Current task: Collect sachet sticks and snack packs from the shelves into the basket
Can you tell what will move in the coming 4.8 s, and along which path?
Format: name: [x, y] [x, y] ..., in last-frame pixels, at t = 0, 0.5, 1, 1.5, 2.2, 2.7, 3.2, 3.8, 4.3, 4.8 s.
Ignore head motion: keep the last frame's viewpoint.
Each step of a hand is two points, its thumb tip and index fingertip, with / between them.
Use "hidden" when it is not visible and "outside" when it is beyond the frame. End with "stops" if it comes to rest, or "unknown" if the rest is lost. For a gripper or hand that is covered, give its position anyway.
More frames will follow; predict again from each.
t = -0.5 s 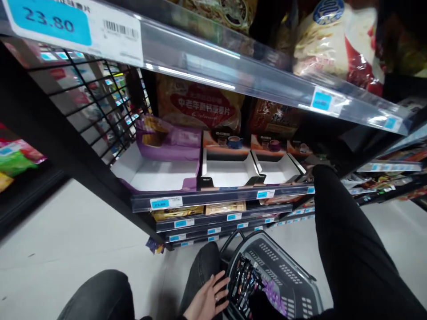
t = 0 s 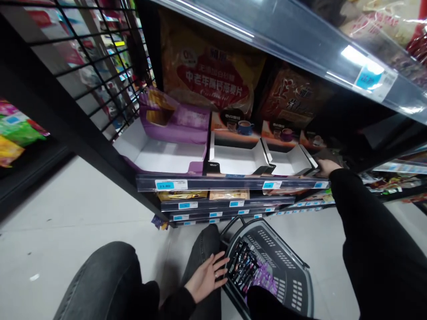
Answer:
bunch of black sachet sticks: [319, 162] [315, 168] [329, 154] [332, 198] outside outside outside outside outside outside
left hand: [215, 253]/[224, 252] [216, 253]/[226, 252] [215, 253]/[226, 253] [225, 261]/[228, 254] outside outside outside outside outside/[193, 315] outside
right hand: [316, 175]/[312, 162] [312, 175]/[312, 165] [327, 154]/[332, 152] [328, 194]/[327, 189] outside outside outside outside outside outside

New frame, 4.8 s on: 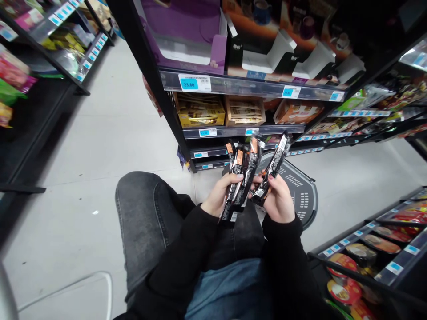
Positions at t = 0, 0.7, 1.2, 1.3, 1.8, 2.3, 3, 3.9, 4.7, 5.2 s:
bunch of black sachet sticks: [246, 173] [261, 173] [261, 171] [259, 171] [240, 183] [249, 172] [259, 179] [254, 167] [294, 140] [260, 167]
left hand: [244, 176]/[257, 177] [261, 193]/[256, 177] [256, 191]/[254, 177] [257, 196]/[256, 182] [251, 173]/[247, 168] [244, 165]/[245, 172] [248, 170]/[250, 168] [251, 172]/[248, 157] [271, 174]/[264, 165] [253, 177]/[250, 172]
right hand: [268, 176]/[264, 173] [282, 162]/[280, 162] [265, 175]/[272, 163] [262, 176]/[273, 160] [290, 172]/[280, 169] [252, 181]/[250, 167] [277, 175]/[277, 164] [246, 176]/[247, 163] [275, 176]/[270, 178] [253, 185]/[256, 189]

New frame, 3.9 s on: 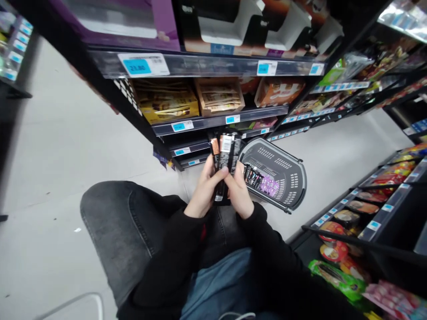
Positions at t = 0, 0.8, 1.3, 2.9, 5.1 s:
bunch of black sachet sticks: [225, 162] [273, 123] [246, 156] [248, 151] hidden
left hand: [228, 166]/[225, 149] [257, 163]/[249, 154] [239, 168]/[236, 163] [237, 167]/[237, 165] [235, 168]/[235, 165]
right hand: [225, 171]/[225, 156] [262, 164]/[257, 166] [244, 174]/[248, 178] unknown

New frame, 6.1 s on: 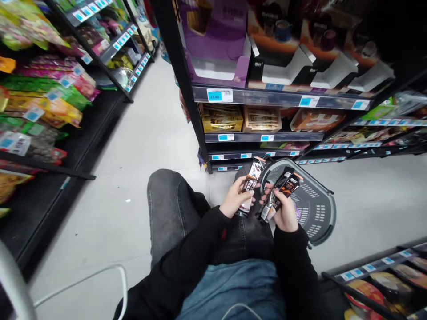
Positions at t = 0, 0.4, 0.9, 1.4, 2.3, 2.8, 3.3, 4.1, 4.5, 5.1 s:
bunch of black and orange sachet sticks: [268, 190] [272, 187] [253, 181] [261, 185] [268, 190] [261, 190] [260, 194] [259, 191] [256, 185] [270, 185]
black sachet stick: hidden hidden hidden hidden hidden hidden hidden [289, 186] [285, 180] [279, 169]
left hand: [256, 191]/[253, 178] [260, 202]/[260, 191] [253, 191]/[254, 176] [262, 200]/[252, 199] [261, 208]/[270, 197] [266, 207]/[262, 196] [262, 199]/[264, 196] [261, 190]/[257, 184] [256, 184]/[254, 180] [273, 191]/[262, 175]
right hand: [273, 189]/[269, 186] [271, 178]/[277, 175] [285, 177]/[280, 178] [261, 183]/[257, 179] [267, 182]/[272, 180] [289, 177]/[275, 176] [274, 179]/[264, 174] [289, 185]/[289, 188] unknown

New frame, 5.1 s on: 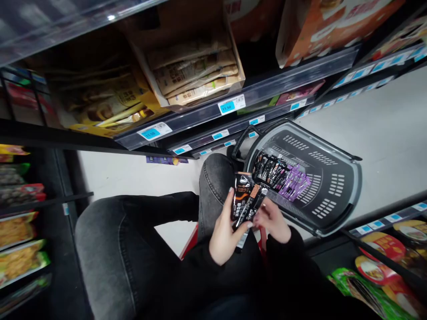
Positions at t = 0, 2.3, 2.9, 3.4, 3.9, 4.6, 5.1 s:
bunch of black and orange sachet sticks: [246, 206] [263, 170] hidden hidden hidden hidden hidden
yellow sachet stick: hidden hidden hidden hidden [98, 99] [167, 247] [140, 254]
left hand: [249, 224]/[231, 191] [126, 209]/[82, 213] [109, 221]/[69, 225] [103, 234]/[65, 236] [106, 233]/[65, 234] [147, 255]/[162, 238] [132, 283]/[164, 242]
right hand: [255, 207]/[253, 200] [259, 175]/[260, 179] [162, 165]/[166, 154] unknown

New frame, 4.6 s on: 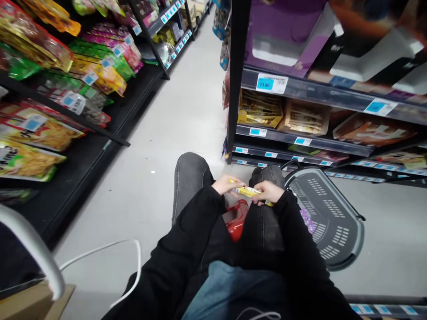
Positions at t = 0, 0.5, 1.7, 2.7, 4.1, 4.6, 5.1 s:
yellow sachet stick: [249, 191] [243, 183] [221, 164] [234, 170] [239, 176] [227, 168] [226, 169]
yellow sachet stick: hidden hidden [257, 134] [245, 167] [241, 171] [228, 166] [227, 167]
left hand: [245, 186]/[244, 186] [245, 192]/[248, 187] [222, 161]/[228, 160] [241, 187]/[236, 176] [247, 188]/[244, 182] [230, 165]/[235, 164] [232, 173]/[226, 153]
right hand: [249, 202]/[251, 199] [253, 168]/[256, 166] [260, 134]/[257, 133] [237, 177]/[241, 171] [239, 172]/[246, 175] [268, 115]/[268, 116] [272, 113]/[270, 113]

